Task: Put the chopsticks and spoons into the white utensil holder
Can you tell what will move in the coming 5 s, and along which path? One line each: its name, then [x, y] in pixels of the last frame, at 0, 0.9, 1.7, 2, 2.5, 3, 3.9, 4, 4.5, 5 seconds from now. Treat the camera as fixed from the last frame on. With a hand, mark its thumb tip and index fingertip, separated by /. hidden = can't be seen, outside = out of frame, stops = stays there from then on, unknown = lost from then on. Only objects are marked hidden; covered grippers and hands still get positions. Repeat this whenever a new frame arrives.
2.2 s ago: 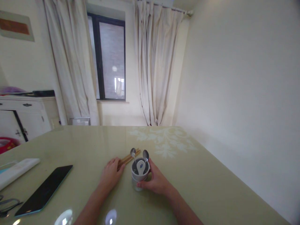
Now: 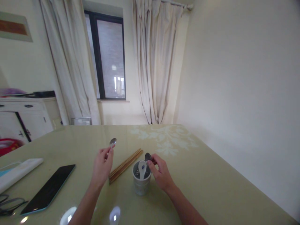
white utensil holder: [142, 180] [142, 180] [142, 180] [142, 180] [142, 180] [142, 180] [142, 180] [142, 180] [142, 180] [149, 169]
metal spoon: [107, 156] [122, 159] [120, 162] [120, 162] [120, 162] [120, 162] [120, 162] [120, 162] [120, 162] hidden
metal spoon: [147, 162] [157, 159] [118, 153] [117, 158] [117, 159] [118, 160] [118, 160] [118, 160] [118, 160] hidden
white ceramic spoon: [142, 169] [142, 169] [142, 169] [142, 170] [144, 169] [148, 170] [120, 154] [114, 153] [113, 157] [112, 157]
right hand: [148, 160]/[147, 164] [165, 149]/[162, 150] [147, 156]/[147, 154] [142, 164]/[143, 161] [144, 165]/[147, 163] [151, 160]/[151, 160] [153, 152]/[150, 156] [153, 152]/[149, 157] [155, 156]/[147, 159] [146, 174]/[147, 158]

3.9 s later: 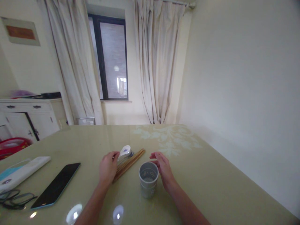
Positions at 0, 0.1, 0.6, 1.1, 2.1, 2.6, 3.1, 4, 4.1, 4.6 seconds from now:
white utensil holder: [149, 181] [149, 181] [149, 181] [152, 169] [152, 167] [151, 171] [151, 171] [152, 177] stops
white ceramic spoon: [123, 153] [118, 153] [117, 156] stops
wooden chopstick: hidden hidden hidden hidden [136, 159] [159, 158] [167, 153] [159, 156] [157, 156] [157, 156]
wooden chopstick: hidden hidden hidden hidden hidden hidden hidden [135, 160] [136, 161] [153, 156]
left hand: [119, 153]/[120, 154] [112, 154]/[113, 155] [111, 157]/[111, 158] [128, 161]/[130, 162] [131, 165]/[132, 167] [141, 165]/[144, 162] [152, 176]/[145, 154] [128, 167]/[129, 169] [130, 166]/[130, 169] [142, 163]/[144, 165]
right hand: [155, 152]/[152, 156] [155, 152]/[152, 157] [158, 156]/[150, 159] [149, 173]/[150, 158] [148, 173]/[150, 156] [154, 162]/[150, 157] [164, 150]/[161, 151] [155, 155]/[154, 157] [156, 154]/[153, 158] [153, 154]/[153, 157]

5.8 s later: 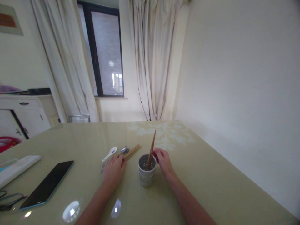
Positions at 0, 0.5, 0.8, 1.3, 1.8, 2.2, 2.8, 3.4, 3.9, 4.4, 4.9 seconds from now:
wooden chopstick: [129, 156] [147, 153] [158, 145] [164, 147] [156, 151] stops
wooden chopstick: hidden hidden hidden [129, 157] [141, 154] [147, 154] [167, 147] [157, 153] stops
wooden chopstick: hidden hidden hidden hidden hidden hidden [127, 157] [139, 163] [176, 145] [159, 154] [159, 154]
wooden chopstick: hidden hidden hidden hidden hidden hidden hidden [123, 158] [127, 157] [136, 145] [169, 150]
left hand: [123, 161]/[124, 162] [136, 163]/[138, 165] [131, 157]/[133, 158] [124, 161]/[125, 162] [136, 159]/[137, 160] [136, 157]/[139, 158] [123, 160]/[124, 162] [136, 159]/[138, 163] [123, 159]/[123, 161] [130, 155]/[133, 150] [143, 166]/[142, 152]
right hand: [155, 148]/[153, 156] [145, 155]/[148, 161] [163, 142]/[160, 144] [166, 141]/[163, 140] [155, 147]/[153, 153] [154, 146]/[152, 150] [173, 141]/[171, 144] [153, 148]/[152, 152] [185, 139]/[180, 138] [171, 143]/[165, 151] [180, 145]/[174, 148]

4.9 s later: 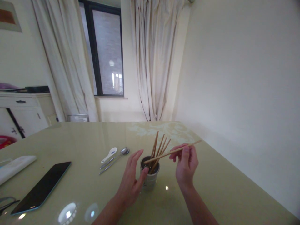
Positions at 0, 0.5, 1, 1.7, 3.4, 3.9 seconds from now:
white utensil holder: [150, 174] [150, 175] [151, 179] [148, 184] stops
wooden chopstick: [172, 152] [157, 153] hidden hidden hidden hidden
left hand: [144, 168]/[143, 153] [151, 171]/[148, 156] [154, 178]/[152, 159] [148, 164]/[151, 161] [125, 156]/[127, 155] [131, 160]/[132, 162]
right hand: [183, 146]/[177, 150] [157, 149]/[160, 151] [151, 153]/[153, 156] [148, 156]/[149, 160] unknown

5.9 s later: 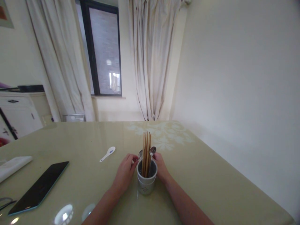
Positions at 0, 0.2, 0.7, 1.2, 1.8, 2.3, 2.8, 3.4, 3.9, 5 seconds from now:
white utensil holder: [147, 178] [147, 178] [147, 178] [147, 178] [147, 178] [147, 176] [157, 164] [180, 146] stops
metal spoon: [151, 157] [151, 157] [151, 157] [151, 157] [151, 157] [151, 157] [163, 149] [189, 136] [190, 139] [190, 139]
metal spoon: [138, 157] [141, 157] [158, 158] [152, 160] hidden hidden [158, 153] [185, 138] stops
white ceramic spoon: [108, 153] [108, 153] [108, 153] [109, 152] [148, 160] [144, 167] [154, 158] [178, 140] stops
left hand: [137, 161]/[139, 162] [137, 158]/[139, 158] [143, 160]/[148, 159] [110, 157]/[109, 155] [140, 170]/[146, 164] [153, 180]/[143, 153] [154, 182]/[151, 163] [154, 181]/[149, 162] unknown
right hand: [143, 153]/[144, 159] [151, 147]/[151, 151] [167, 144]/[165, 145] [157, 146]/[155, 154] [158, 158]/[155, 153] [150, 158]/[148, 154] [151, 168]/[160, 153] [174, 142]/[185, 140] [130, 170]/[129, 167] [131, 181]/[130, 168]

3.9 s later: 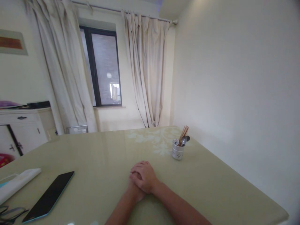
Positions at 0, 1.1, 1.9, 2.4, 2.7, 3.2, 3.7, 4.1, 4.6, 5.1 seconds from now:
white utensil holder: [178, 150] [178, 150] [178, 150] [178, 148] [168, 154] [144, 167] [137, 183] stops
metal spoon: [186, 141] [186, 141] [186, 141] [186, 142] [174, 144] [148, 149] [140, 157] stops
metal spoon: [183, 143] [183, 143] [183, 143] [182, 143] [171, 146] [145, 154] [138, 166] [141, 166] stops
white ceramic spoon: [176, 143] [176, 143] [176, 143] [176, 144] [165, 148] [140, 160] [132, 175] stops
right hand: [132, 177]/[131, 173] [133, 185]/[131, 174] [143, 165]/[141, 159] [173, 146]/[187, 145] unknown

